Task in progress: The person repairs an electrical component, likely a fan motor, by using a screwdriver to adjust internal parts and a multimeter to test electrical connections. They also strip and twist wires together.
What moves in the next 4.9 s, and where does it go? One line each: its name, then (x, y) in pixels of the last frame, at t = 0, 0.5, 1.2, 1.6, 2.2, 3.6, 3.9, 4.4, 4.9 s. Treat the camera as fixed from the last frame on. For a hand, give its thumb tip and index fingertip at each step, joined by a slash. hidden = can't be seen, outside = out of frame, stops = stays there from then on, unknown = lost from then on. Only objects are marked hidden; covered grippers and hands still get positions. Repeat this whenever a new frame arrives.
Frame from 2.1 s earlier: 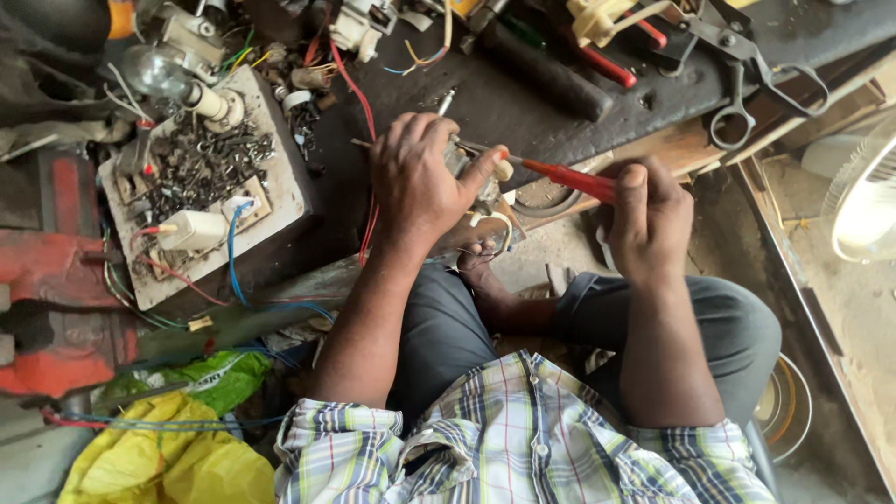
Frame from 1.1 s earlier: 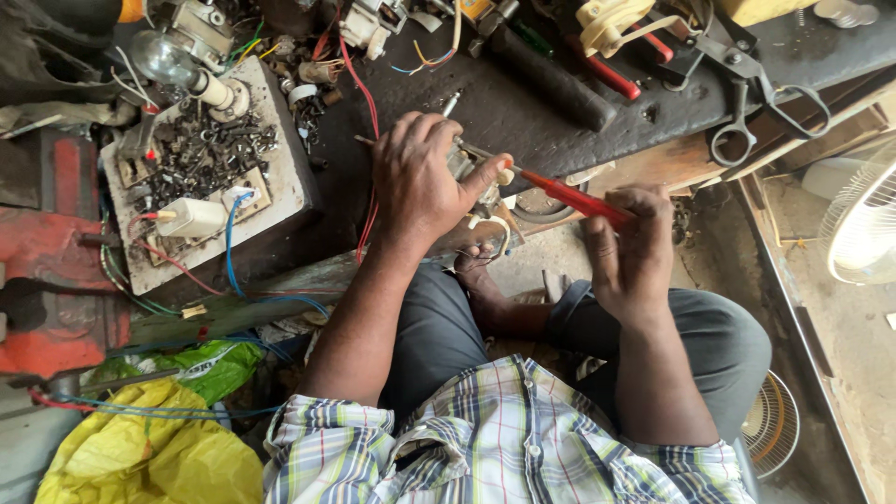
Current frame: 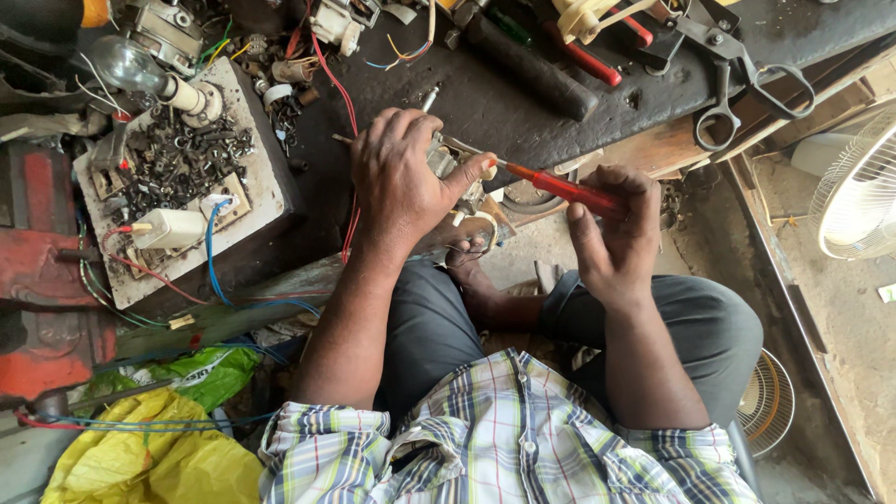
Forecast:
right hand: (574, 208)/(605, 177) (591, 200)/(607, 187) (577, 200)/(594, 187) (572, 202)/(589, 187) (576, 205)/(598, 189) (581, 202)/(592, 185) (577, 210)/(594, 196) (583, 204)/(591, 189) (574, 204)/(589, 184)

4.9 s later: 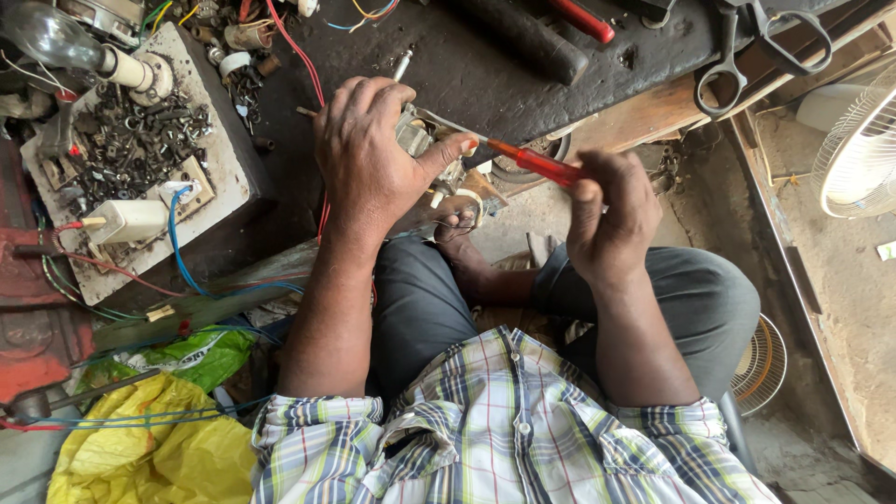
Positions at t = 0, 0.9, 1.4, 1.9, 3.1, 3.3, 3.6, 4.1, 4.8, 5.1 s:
left hand: (476, 143)/(407, 98) (471, 137)/(403, 99) (467, 139)/(399, 101) (467, 141)/(396, 104) stops
right hand: (573, 176)/(590, 153) (575, 174)/(598, 164) (583, 165)/(591, 143) (575, 164)/(594, 137) (553, 180)/(587, 147) (572, 170)/(585, 151) (564, 183)/(592, 163) (559, 173)/(593, 148) (567, 176)/(595, 142) (575, 175)/(596, 156)

